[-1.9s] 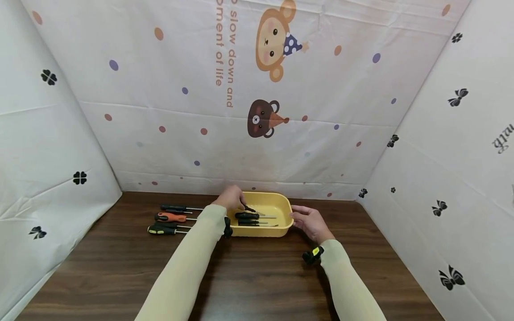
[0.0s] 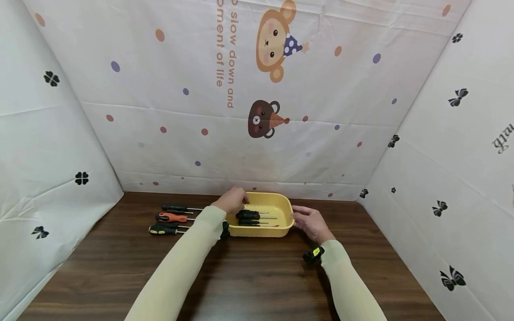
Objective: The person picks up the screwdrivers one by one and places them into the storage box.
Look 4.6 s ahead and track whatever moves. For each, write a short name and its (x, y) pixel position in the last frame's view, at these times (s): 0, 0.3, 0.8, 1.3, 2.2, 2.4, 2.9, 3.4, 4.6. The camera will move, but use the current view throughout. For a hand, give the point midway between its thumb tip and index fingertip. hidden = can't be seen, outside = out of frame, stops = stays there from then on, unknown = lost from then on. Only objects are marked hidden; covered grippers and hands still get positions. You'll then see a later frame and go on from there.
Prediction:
left hand: (247, 207) (247, 206) (237, 209) (211, 220) (176, 229) (171, 230) (163, 231) stops

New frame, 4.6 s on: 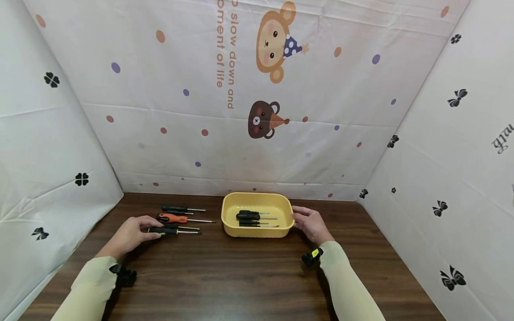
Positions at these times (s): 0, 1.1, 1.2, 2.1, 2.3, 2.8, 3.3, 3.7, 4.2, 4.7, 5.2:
dark green and yellow screwdriver: (172, 231) (184, 218) (186, 216) (205, 206) (212, 205) (226, 200) (238, 200) (242, 200) (249, 201) (254, 202) (255, 205)
left hand: (161, 233) (174, 220) (175, 218) (194, 208) (201, 206) (217, 202) (228, 200) (234, 200) (242, 201) (247, 202) (248, 205)

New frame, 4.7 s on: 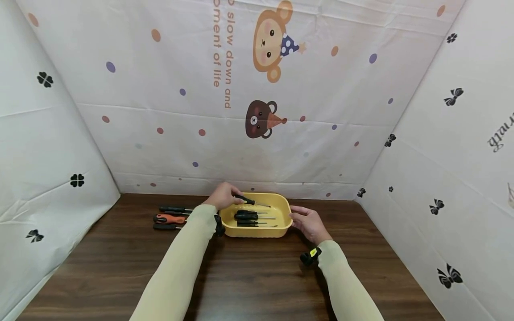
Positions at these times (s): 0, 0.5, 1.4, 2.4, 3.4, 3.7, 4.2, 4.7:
left hand: (245, 202) (246, 205) (244, 209) (241, 209) (241, 208) (238, 207) (217, 215) (192, 227)

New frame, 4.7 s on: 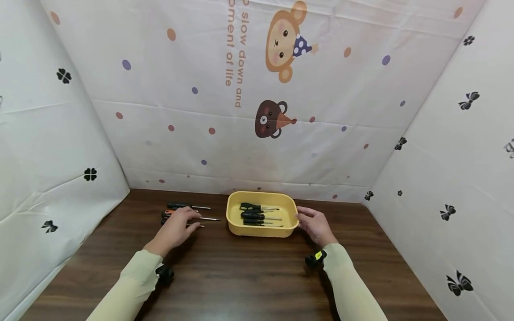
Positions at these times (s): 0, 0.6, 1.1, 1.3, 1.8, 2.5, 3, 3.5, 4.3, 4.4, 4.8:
long black screwdriver: (181, 223) (181, 223) (181, 223) (182, 223) (182, 224) (182, 227) (185, 220) (190, 212) (206, 207) (209, 207) (220, 206)
left hand: (200, 224) (183, 224) (178, 225) (176, 227) (173, 228) (172, 231) (175, 223) (178, 215) (193, 209) (196, 209) (209, 208)

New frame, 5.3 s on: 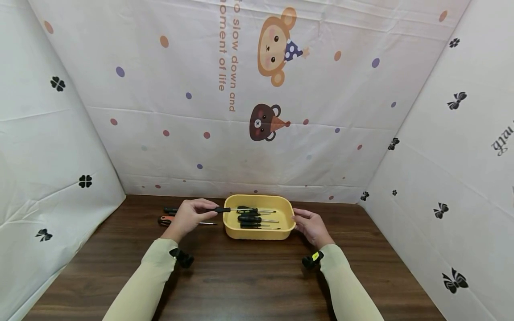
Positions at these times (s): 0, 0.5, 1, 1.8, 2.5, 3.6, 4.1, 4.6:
long black screwdriver: (228, 210) (239, 211) (248, 215) (252, 219) (255, 223) stops
left hand: (218, 212) (229, 213) (239, 216) (247, 219) (246, 226) (246, 227) (246, 220) (237, 216)

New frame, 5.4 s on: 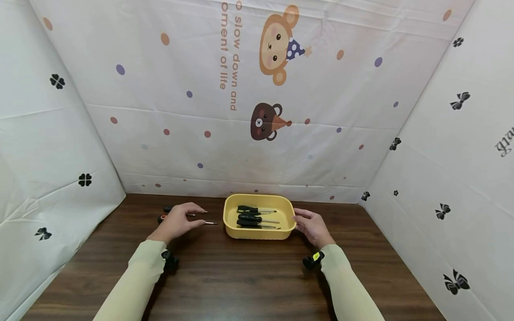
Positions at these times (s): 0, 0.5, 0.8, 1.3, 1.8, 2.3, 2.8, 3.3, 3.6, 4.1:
left hand: (204, 219) (183, 217) (172, 217) (169, 219) (170, 221) stops

